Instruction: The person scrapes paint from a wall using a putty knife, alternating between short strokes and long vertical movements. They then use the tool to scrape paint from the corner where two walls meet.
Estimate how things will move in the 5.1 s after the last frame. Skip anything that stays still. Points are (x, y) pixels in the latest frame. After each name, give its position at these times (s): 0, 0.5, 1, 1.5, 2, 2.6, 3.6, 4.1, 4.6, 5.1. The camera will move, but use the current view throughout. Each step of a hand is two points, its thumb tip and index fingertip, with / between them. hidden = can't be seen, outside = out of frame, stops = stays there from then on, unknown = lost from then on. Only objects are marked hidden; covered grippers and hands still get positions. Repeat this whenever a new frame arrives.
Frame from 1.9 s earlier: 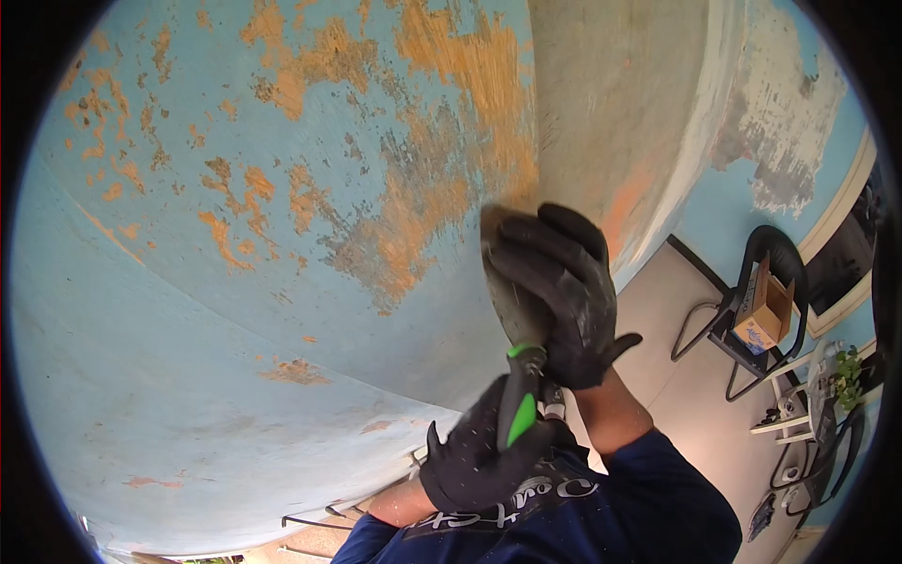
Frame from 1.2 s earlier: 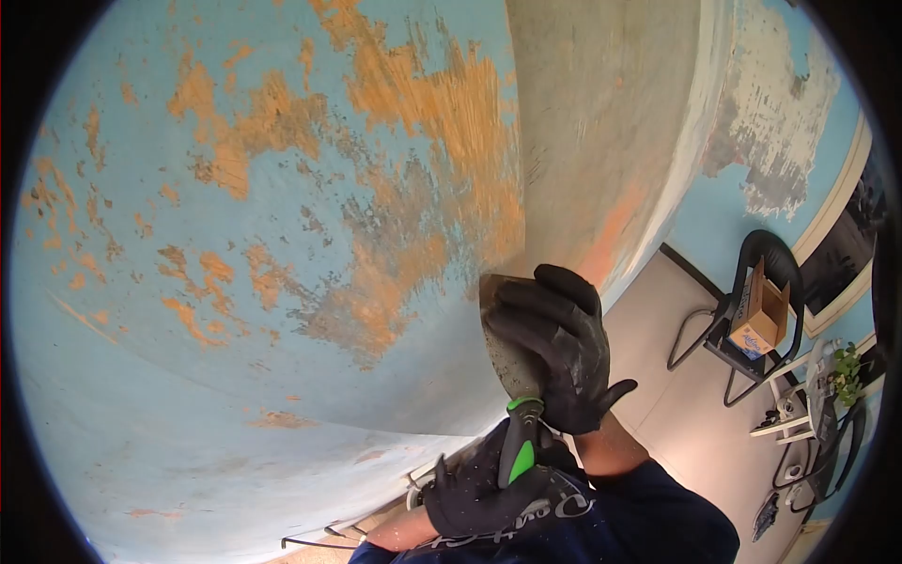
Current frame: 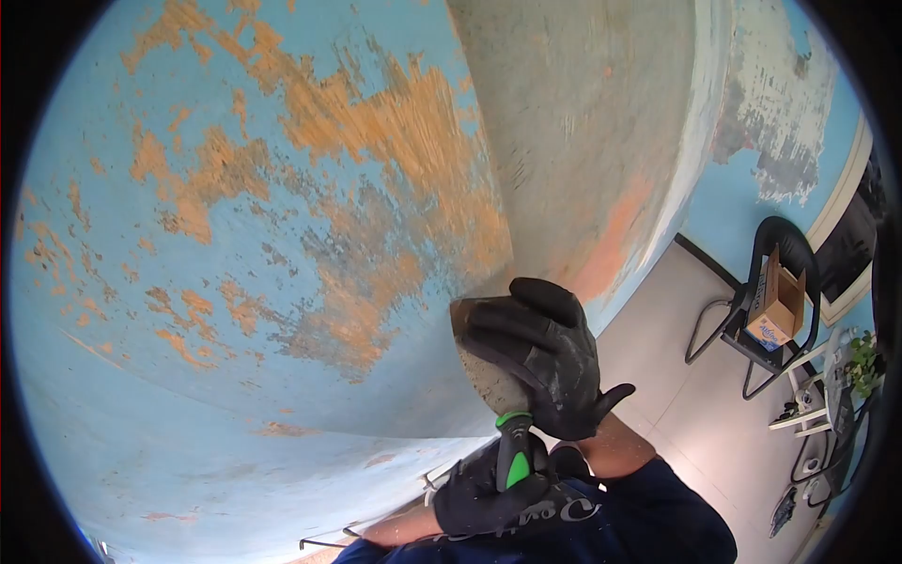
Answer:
putty knife with green and black handle: (505, 398) (485, 388) (482, 407) (466, 420) (466, 402) (512, 440) (564, 431) (558, 416) (547, 381) (547, 356)
left hand: (539, 482)/(539, 460) (527, 490)/(527, 468) (517, 493)/(518, 471) (497, 515)/(503, 486) (501, 509)/(505, 474) (533, 513)/(540, 492) (548, 451)/(548, 434) (544, 385)/(555, 365) (525, 332)/(537, 317) (530, 317)/(533, 306)
right hand: (495, 363)/(471, 329) (476, 374)/(451, 333) (473, 377)/(452, 338) (449, 391)/(426, 352) (465, 380)/(437, 343) (511, 409)/(502, 380) (574, 475)/(572, 455) (584, 514)/(614, 459) (555, 502)/(565, 476) (573, 446)/(582, 439)

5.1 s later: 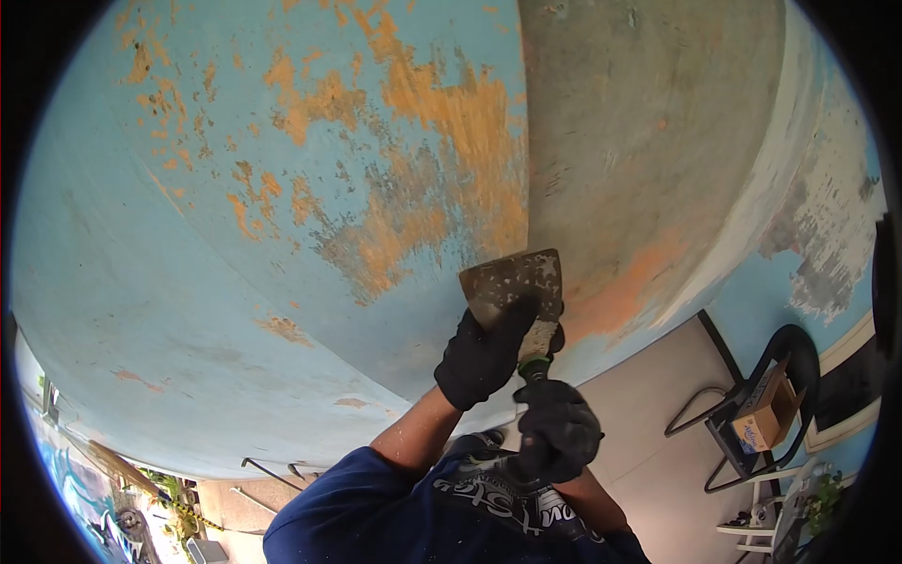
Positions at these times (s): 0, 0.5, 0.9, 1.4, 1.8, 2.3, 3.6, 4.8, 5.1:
putty knife with green and black handle: (530, 344) (533, 360) (538, 365) (525, 342) (524, 324) (538, 348) (523, 319) (533, 358) (525, 336)
left hand: (527, 307)/(534, 301) (527, 307)/(541, 301) (531, 313)/(541, 309) (524, 304)/(530, 284) (526, 286)/(541, 279) (530, 294)/(548, 290) (519, 298)/(523, 267) (525, 317)/(532, 303) (527, 326)/(529, 279)
right hand: (523, 432)/(533, 427) (512, 457)/(521, 452) (523, 457)/(536, 454) (508, 445)/(518, 445) (515, 438)/(522, 434) (519, 450)/(533, 450) (506, 437)/(524, 439) (520, 452)/(519, 451) (505, 450)/(517, 454)

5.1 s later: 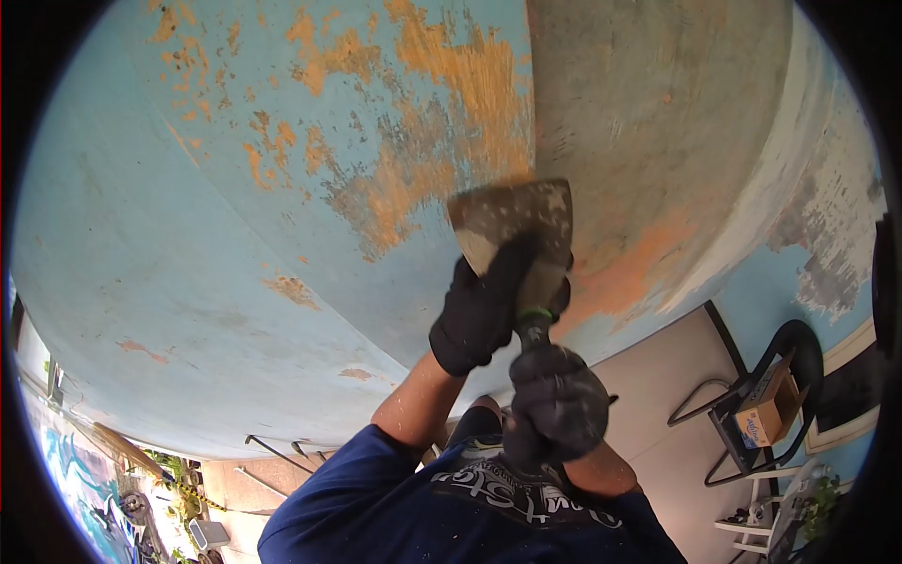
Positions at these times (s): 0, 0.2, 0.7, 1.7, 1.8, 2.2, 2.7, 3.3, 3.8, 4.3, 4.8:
putty knife with green and black handle: (531, 293) (526, 290) (525, 293) (512, 281) (529, 305) (532, 282) (530, 268) (529, 251) (533, 296) (547, 211) (549, 232)
left hand: (534, 287)/(537, 240) (527, 263)/(532, 235) (519, 265)/(527, 255) (521, 261)/(521, 233) (533, 262)/(537, 238) (535, 229)/(544, 224) (543, 273)/(536, 224) (533, 224)/(535, 201) (530, 248)/(540, 237) (561, 219)/(538, 149) (578, 218)/(544, 143)
right hand: (510, 411)/(522, 414) (510, 408)/(523, 395) (510, 415)/(501, 393) (484, 408)/(492, 408) (494, 422)/(507, 422) (502, 401)/(516, 408) (501, 402)/(514, 405) (515, 381)/(516, 383) (513, 417)/(517, 426) (529, 348)/(536, 355) (531, 366)/(538, 376)

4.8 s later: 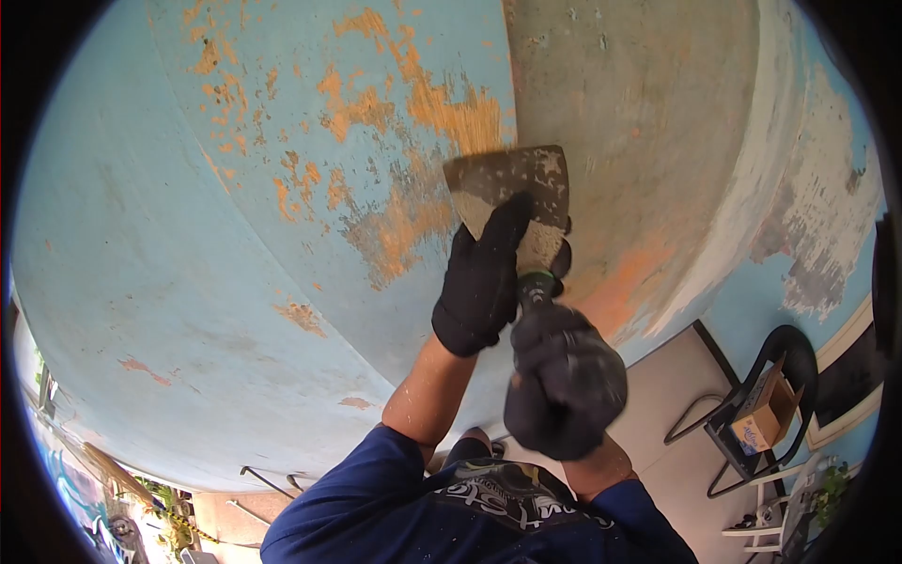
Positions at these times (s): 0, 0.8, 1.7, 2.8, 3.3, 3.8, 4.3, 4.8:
putty knife with green and black handle: (533, 255) (532, 212) (533, 258) (526, 231) (530, 262) (530, 218) (532, 253) (535, 225)
left hand: (556, 243)/(527, 182) (566, 241)/(529, 155) (553, 257)/(526, 188) (546, 250)/(516, 176) (546, 275)/(524, 193) (549, 243)/(524, 170) (548, 255)/(529, 189) (546, 241)/(530, 168)
right hand: (524, 366)/(530, 373) (526, 340)/(536, 344) (524, 361)/(532, 369) (525, 344)/(534, 358) (526, 380)/(534, 387) (518, 342)/(534, 355) (526, 366)/(532, 372) (519, 365)/(531, 375)

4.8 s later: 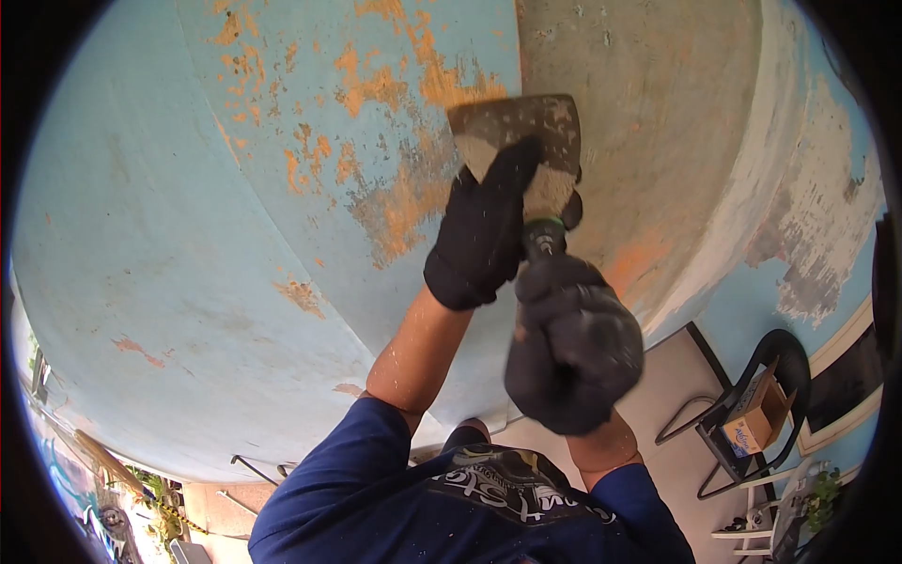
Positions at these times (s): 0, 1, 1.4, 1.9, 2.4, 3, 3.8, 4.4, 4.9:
putty knife with green and black handle: (540, 203) (538, 195) (542, 236) (537, 357) (527, 417) (497, 446) (483, 358) (484, 311) (472, 305)
left hand: (548, 222)/(536, 150) (549, 208)/(530, 141) (542, 230)/(529, 158) (538, 330)/(550, 322) (531, 408)/(541, 398) (512, 433)/(520, 430) (478, 419)/(471, 392) (512, 378)/(464, 364) (501, 372)/(463, 358)
right hand: (523, 338)/(535, 347) (525, 327)/(528, 326) (521, 342)/(532, 341) (548, 442)/(554, 435) (535, 461)/(539, 436) (530, 422)/(531, 405) (602, 281)/(563, 312) (550, 209)/(527, 255) (524, 205)/(514, 246)

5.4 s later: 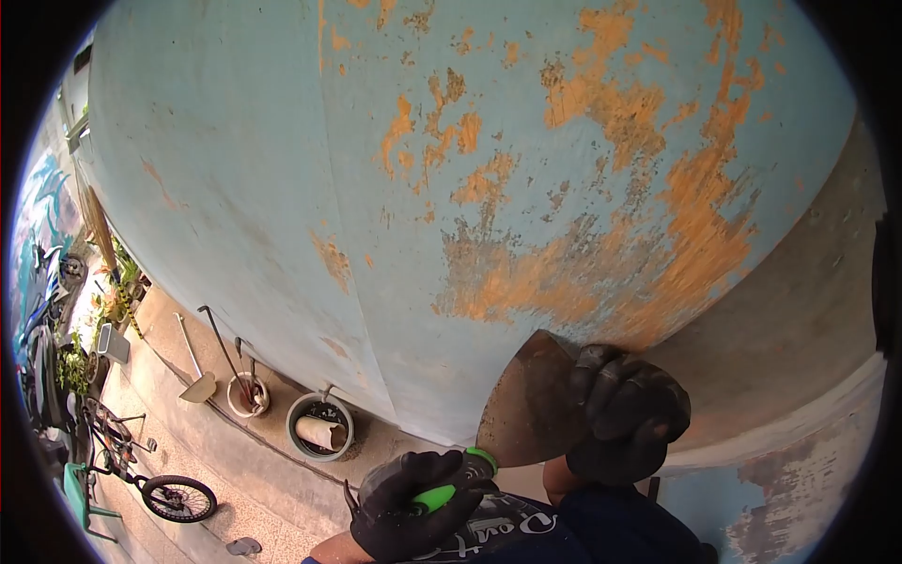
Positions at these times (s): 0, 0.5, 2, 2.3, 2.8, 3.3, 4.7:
putty knife with green and black handle: (502, 440) (509, 446) (511, 460) (520, 443) (522, 447) stops
right hand: (672, 427)/(613, 433) (674, 417)/(616, 427) (663, 402)/(621, 398) (682, 375)/(640, 383) (686, 389)/(642, 385) (671, 390)/(634, 381) (662, 401)/(627, 384)

